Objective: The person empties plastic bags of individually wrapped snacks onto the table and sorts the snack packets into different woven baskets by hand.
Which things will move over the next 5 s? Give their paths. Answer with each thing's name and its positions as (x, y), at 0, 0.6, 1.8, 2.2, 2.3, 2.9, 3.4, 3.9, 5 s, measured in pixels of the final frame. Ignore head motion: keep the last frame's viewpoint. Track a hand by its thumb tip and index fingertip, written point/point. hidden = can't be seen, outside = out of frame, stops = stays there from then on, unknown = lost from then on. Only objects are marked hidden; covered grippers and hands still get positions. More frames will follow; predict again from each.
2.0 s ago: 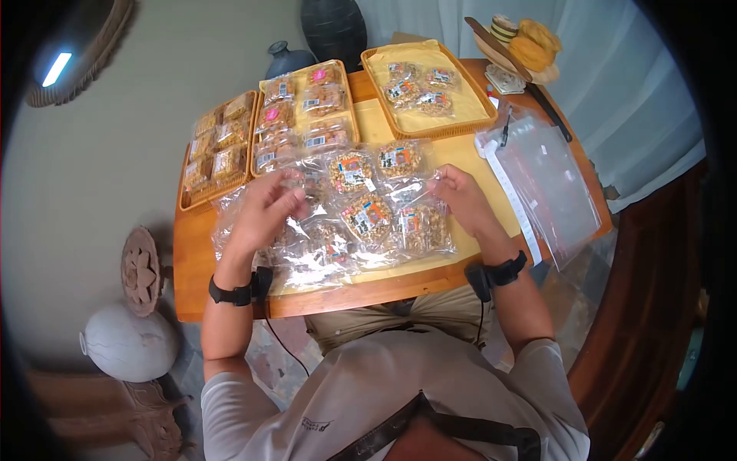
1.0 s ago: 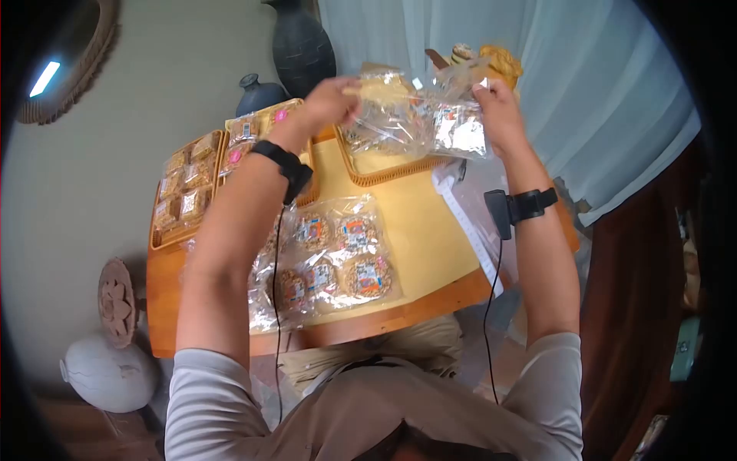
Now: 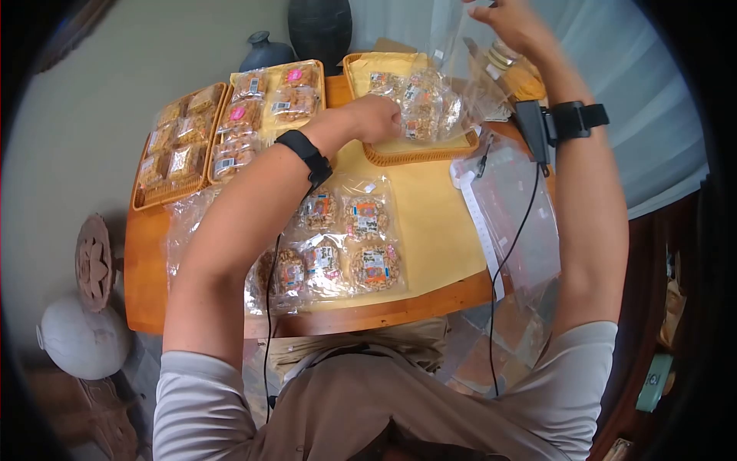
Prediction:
clear plastic snack bag: (451, 83) (519, 70) (404, 116) (427, 76) (426, 68) (452, 99) (465, 130) (446, 136) (411, 131)
left hand: (399, 135)/(391, 125) (393, 105)/(387, 92) outside outside outside outside (387, 66)/(356, 88) (359, 96)/(361, 61) (304, 86)/(315, 98)
right hand: (475, 8)/outside outside (545, 127)/(532, 102) (565, 112)/(559, 100) (584, 93)/(571, 90) (607, 93)/(579, 77) (602, 25)/(578, 21) (568, 43)/(545, 38) (510, 165)/(487, 151)

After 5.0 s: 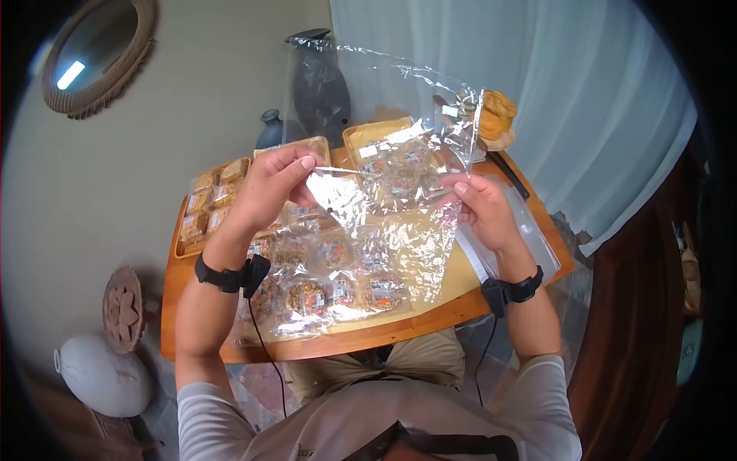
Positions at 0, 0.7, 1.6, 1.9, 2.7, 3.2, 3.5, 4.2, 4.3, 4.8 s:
clear plastic snack bag: (386, 179) (372, 249) (507, 241) (503, 236) stops
clear plastic snack bag: (282, 288) (282, 288) (282, 288) (284, 286) (271, 288) (271, 287) (270, 276) (414, 153) (424, 146) (418, 134)
left hand: (313, 157)/(320, 164) (303, 185)/(313, 188) (312, 210)/(314, 211) (291, 243)/(290, 230) (221, 253)/(219, 270) (211, 272)/(220, 267) (204, 224)/(217, 219) (364, 96)/(372, 93) (366, 109)/(371, 107) (376, 156)/(376, 158)
right hand: (458, 185)/(442, 181) (460, 207)/(447, 207) (551, 272)/(553, 259) (458, 280)/(458, 265) (307, 240)/(320, 246) (311, 237)/(315, 240) (318, 228)/(322, 233) (467, 150)/(452, 151) (475, 131)/(463, 132) (450, 81)/(439, 88)

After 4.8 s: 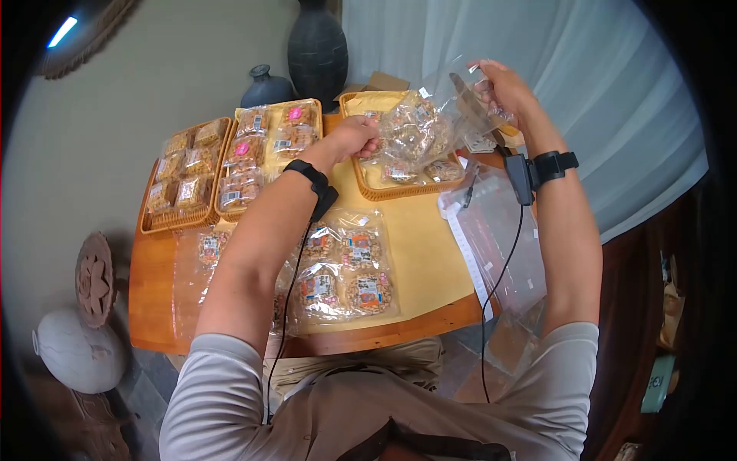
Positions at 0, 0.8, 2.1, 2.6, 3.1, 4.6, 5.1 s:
clear plastic snack bag: (432, 115) (461, 102) (513, 145) (372, 227) (322, 243) (346, 230) (312, 283)
left hand: (378, 131)/(378, 134) (396, 153)/(383, 132) (422, 239)/(416, 217) (256, 116)/(303, 136) (229, 154)/(234, 151) (270, 104)/(276, 115) (324, 192)/(322, 201)
right hand: (483, 65)/(467, 68) (508, 39)/(490, 39) (594, 92)/(563, 71) (488, 167)/(464, 159) (414, 205)/(405, 186) (445, 201)/(431, 207) (366, 211)/(364, 204)

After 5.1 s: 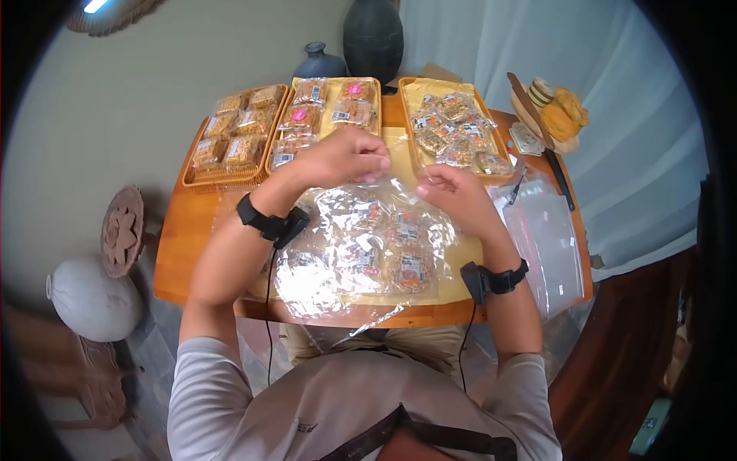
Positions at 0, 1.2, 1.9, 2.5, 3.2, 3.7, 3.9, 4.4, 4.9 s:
clear plastic snack bag: (363, 248) (390, 153) (384, 80) (351, 176) (380, 107) (374, 101) (376, 103) (377, 120) (365, 157)
left hand: (386, 162)/(382, 170) (308, 142)/(301, 148) (277, 103)/(282, 109) (284, 143)/(286, 151) (289, 107)/(296, 118) (283, 103)/(289, 116) (283, 104)/(287, 119) (271, 109)/(284, 104) (269, 105)/(280, 92)
right hand: (424, 187)/(422, 180) (470, 92)/(469, 93) (507, 84)/(501, 86) (434, 171)/(413, 155) (466, 95)/(454, 93) (456, 106)/(445, 105) (459, 106)/(445, 106) (472, 104)/(454, 101) (444, 115)/(440, 101)

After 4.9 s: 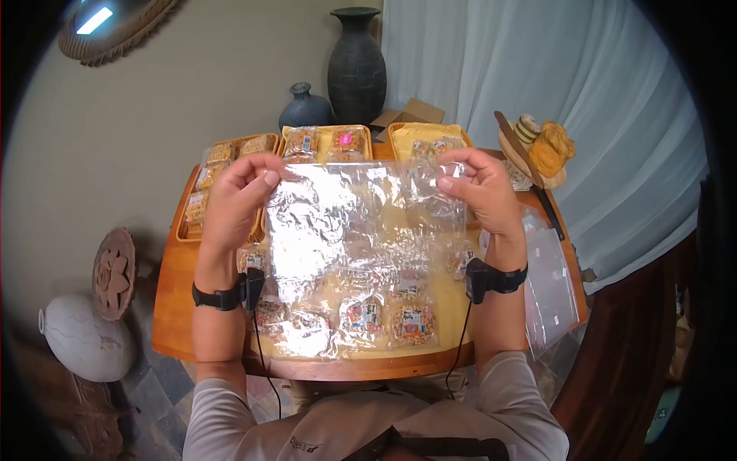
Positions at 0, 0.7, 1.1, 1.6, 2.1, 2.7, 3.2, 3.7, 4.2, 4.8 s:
clear plastic snack bag: (366, 225) (355, 201) (414, 249) (533, 281) (541, 287) stops
wrapped round nut snack: (461, 260) (461, 260) (461, 260) (461, 260) (461, 260) (479, 225) (456, 178) hidden hidden hidden
left hand: (268, 174)/(278, 159) (273, 173)/(276, 182) (314, 208)/(316, 201) (329, 235)/(329, 222) (328, 238)/(327, 224) (330, 252)/(333, 232) (319, 276)/(320, 257) (241, 260)/(231, 254) (251, 280)/(246, 276) (306, 271)/(300, 257)
right hand: (443, 180)/(438, 163) (434, 173)/(440, 150) (471, 234)/(466, 224) (564, 293)/(568, 280) (477, 287)/(483, 267) (470, 241)/(485, 221) (442, 191)/(453, 182) (403, 259)/(404, 238) (406, 257)/(405, 250) (403, 256)/(402, 252)

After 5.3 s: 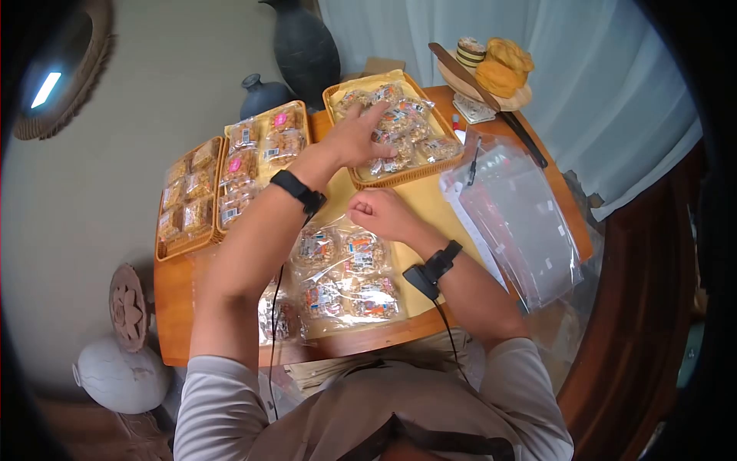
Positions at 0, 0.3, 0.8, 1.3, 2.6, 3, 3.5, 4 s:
wrapped round nut snack: hidden hidden (360, 126) (340, 239) (331, 248) stops
wrapped round nut snack: (391, 159) (391, 159) (391, 159) (391, 159) (284, 184) (256, 258) (271, 250) (271, 250)
wrapped round nut snack: hidden hidden (407, 130) (407, 130) (407, 130) (407, 130) (409, 126) (379, 122)
left hand: (388, 149)/(383, 105) (387, 150)/(391, 117) (374, 120)/(370, 104) (313, 257)/(338, 224) (291, 171)/(286, 162) (264, 232)/(262, 219) (400, 134)/(403, 105) (372, 140)/(386, 109)
right hand: (352, 215)/(355, 211) (352, 214)/(353, 209) (353, 212)/(354, 209) (354, 209)/(353, 206) (386, 174)/(391, 158) (387, 176)/(390, 177) stops

